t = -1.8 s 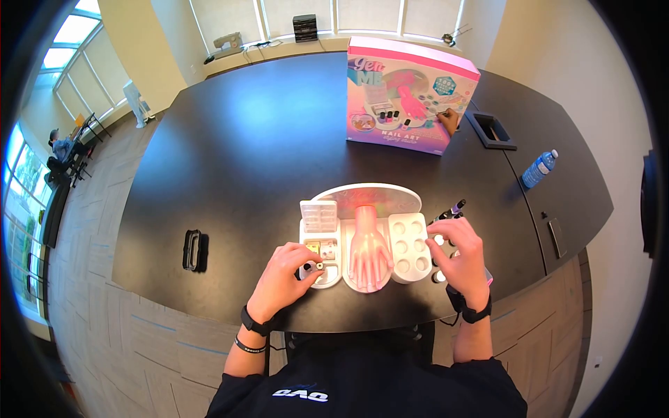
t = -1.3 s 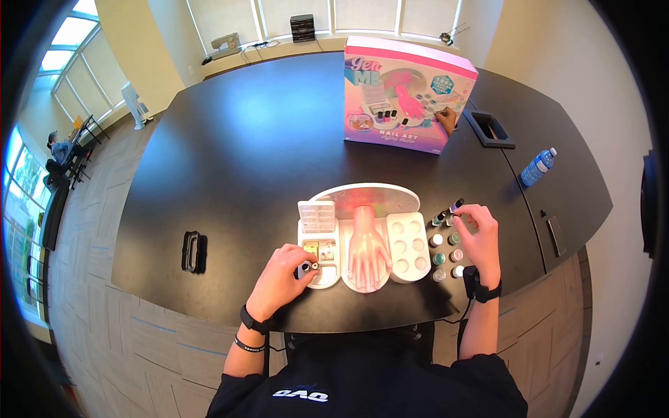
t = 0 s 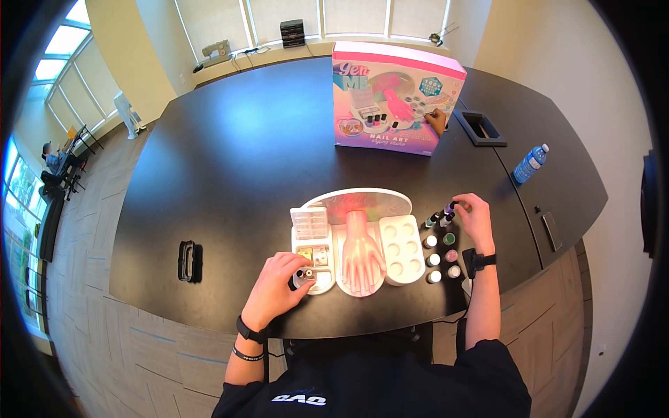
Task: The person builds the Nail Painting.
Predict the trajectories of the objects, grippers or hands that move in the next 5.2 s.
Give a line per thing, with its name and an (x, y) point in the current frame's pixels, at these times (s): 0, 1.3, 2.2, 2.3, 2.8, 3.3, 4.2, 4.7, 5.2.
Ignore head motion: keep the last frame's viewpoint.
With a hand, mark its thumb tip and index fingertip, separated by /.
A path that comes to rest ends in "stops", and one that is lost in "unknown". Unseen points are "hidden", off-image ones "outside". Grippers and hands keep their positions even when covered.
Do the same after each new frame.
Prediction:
purple nail polish bottle: (450, 208) (385, 252) (339, 263) (333, 263) (305, 274) stops
left hand: (311, 281)/(308, 263) (329, 270)/(332, 255) (341, 271)/(341, 254) (334, 269)/(334, 253) (320, 276)/(320, 262) (318, 276)/(318, 263) (317, 278)/(317, 265) (318, 277)/(314, 260) (312, 274)/(308, 260)
right hand: (456, 206)/(455, 197) (389, 254)/(392, 238) (363, 269)/(362, 256) (370, 266)/(371, 254) (422, 245)/(423, 235) (437, 239)/(440, 231) (449, 233)/(449, 225) (443, 219)/(444, 205) (436, 219)/(435, 211)

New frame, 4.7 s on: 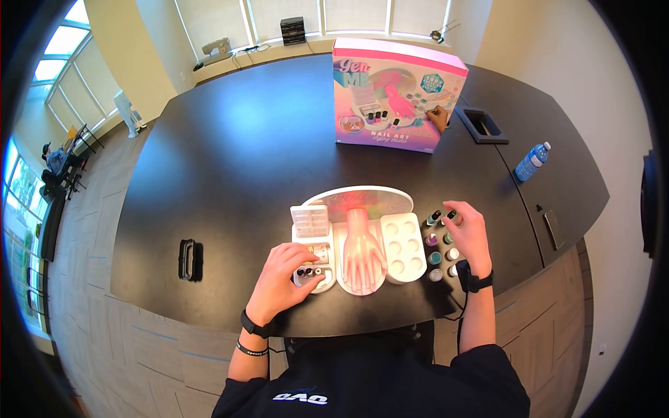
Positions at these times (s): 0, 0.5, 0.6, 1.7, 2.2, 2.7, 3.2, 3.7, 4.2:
teal nail polish bottle: (433, 218) (433, 218) (433, 219) (377, 258) (347, 285) (336, 283) (305, 281) stops
left hand: (319, 276)/(315, 258) (312, 273)/(308, 258) (312, 274)/(309, 259) (348, 282)/(350, 263) (345, 289)/(345, 268) (335, 290)/(340, 269) (309, 285)/(313, 270) stops
right hand: (445, 217)/(446, 203) (438, 216)/(437, 209) (438, 216)/(438, 209) (385, 261)/(385, 250) (355, 286)/(350, 275) (348, 289)/(345, 277) (417, 240)/(420, 228) (461, 211)/(464, 200) (456, 217)/(456, 206)

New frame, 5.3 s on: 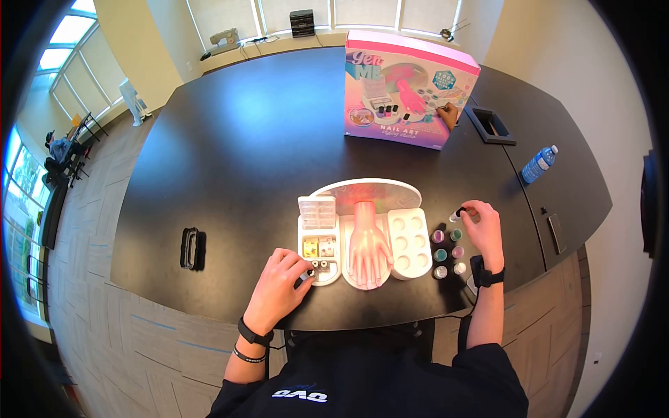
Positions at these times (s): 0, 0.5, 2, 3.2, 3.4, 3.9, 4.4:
white nail polish bottle: (457, 214) (438, 228) (321, 274) stops
left hand: (310, 276)/(310, 267) (306, 271)/(305, 263) (297, 264)/(303, 256) (297, 265)/(302, 257) (301, 266)/(304, 258) (302, 262)/(304, 255) unknown
right hand: (462, 212)/(465, 206) (446, 227)/(446, 217) (328, 279)/(324, 270) (337, 272)/(336, 261) (360, 263)/(361, 256) (433, 236)/(433, 229) (447, 238)/(447, 227)

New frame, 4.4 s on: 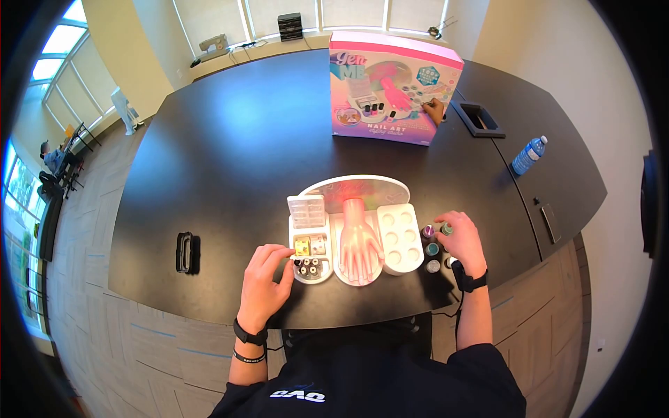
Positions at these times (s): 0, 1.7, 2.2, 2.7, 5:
purple glitter jar: (428, 231) (389, 219) stops
green glitter jar: (446, 229) (446, 229) (446, 229) hidden (408, 215)
right hand: (438, 232)/(437, 221) (390, 220)/(390, 211) (390, 222)/(389, 210) (418, 219)/(420, 204) (407, 221)/(411, 199)

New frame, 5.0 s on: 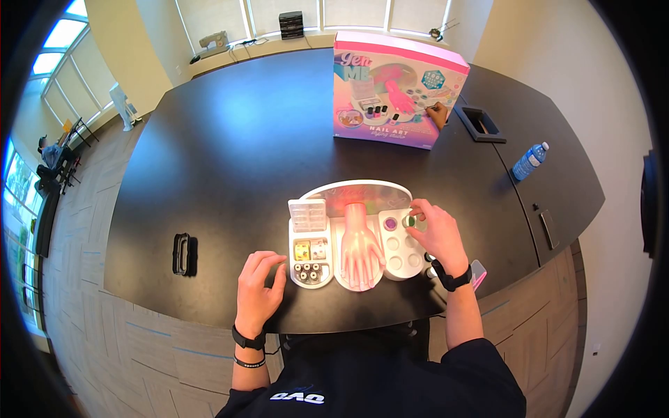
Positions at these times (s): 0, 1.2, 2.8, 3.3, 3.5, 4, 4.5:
teal glitter jar: (430, 256) (432, 253) (396, 243) stops
right hand: (408, 226)/(413, 204) (431, 254)/(437, 243) (399, 248)/(395, 236) (398, 247)/(395, 236) (404, 246)/(403, 232) (450, 246)/(454, 234) (448, 251)/(453, 245)

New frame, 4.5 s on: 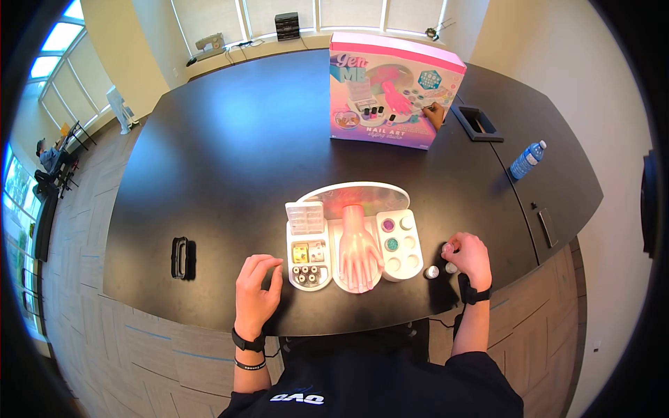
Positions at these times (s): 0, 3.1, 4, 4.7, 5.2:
pink glitter jar: (448, 249) (410, 241) stops
silver glitter jar: (432, 272) (432, 271) (434, 257) (395, 264) (395, 265)
right hand: (446, 252)/(451, 245) (433, 271)/(436, 256) (432, 263)/(436, 250) (394, 271)/(396, 255) (395, 270)/(397, 253)

